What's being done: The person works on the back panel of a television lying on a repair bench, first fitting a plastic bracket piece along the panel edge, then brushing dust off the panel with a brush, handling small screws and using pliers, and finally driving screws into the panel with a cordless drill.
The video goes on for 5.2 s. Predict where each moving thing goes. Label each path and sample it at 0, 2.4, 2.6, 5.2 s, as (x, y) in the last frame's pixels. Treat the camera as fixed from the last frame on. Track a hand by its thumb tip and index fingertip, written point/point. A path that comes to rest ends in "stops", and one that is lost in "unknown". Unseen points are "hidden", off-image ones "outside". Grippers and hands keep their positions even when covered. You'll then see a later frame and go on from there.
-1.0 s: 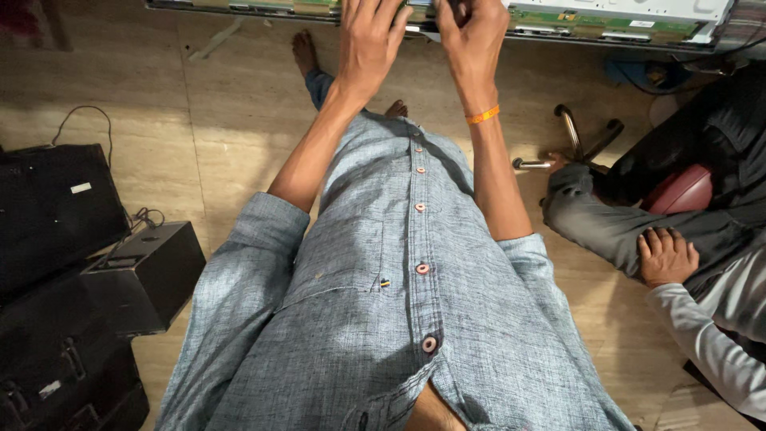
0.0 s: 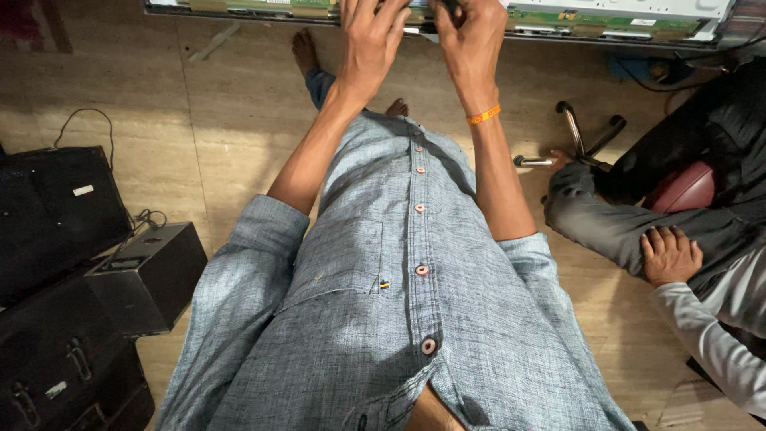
white and blue ribbon cable: (419, 4) outside outside outside
left hand: (409, 10)/outside outside outside unknown
right hand: (437, 1)/(450, 9) outside outside unknown

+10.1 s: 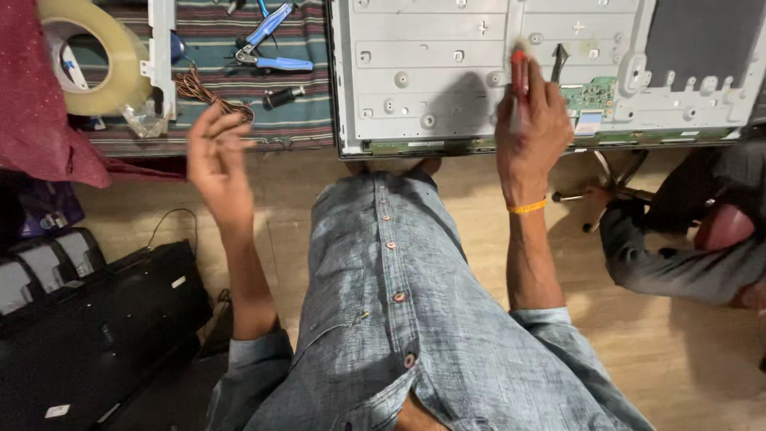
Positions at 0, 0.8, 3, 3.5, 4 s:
wide paintbrush with dark red handle: (518, 102) (340, 62) outside hidden hidden
left hand: (238, 129)/(224, 105) (150, 141)/(150, 127) (422, 83)/(421, 74) (462, 106)/(458, 92) (446, 131)/(443, 119)
right hand: (481, 91)/(478, 80) (356, 90)/(373, 79) outside unknown

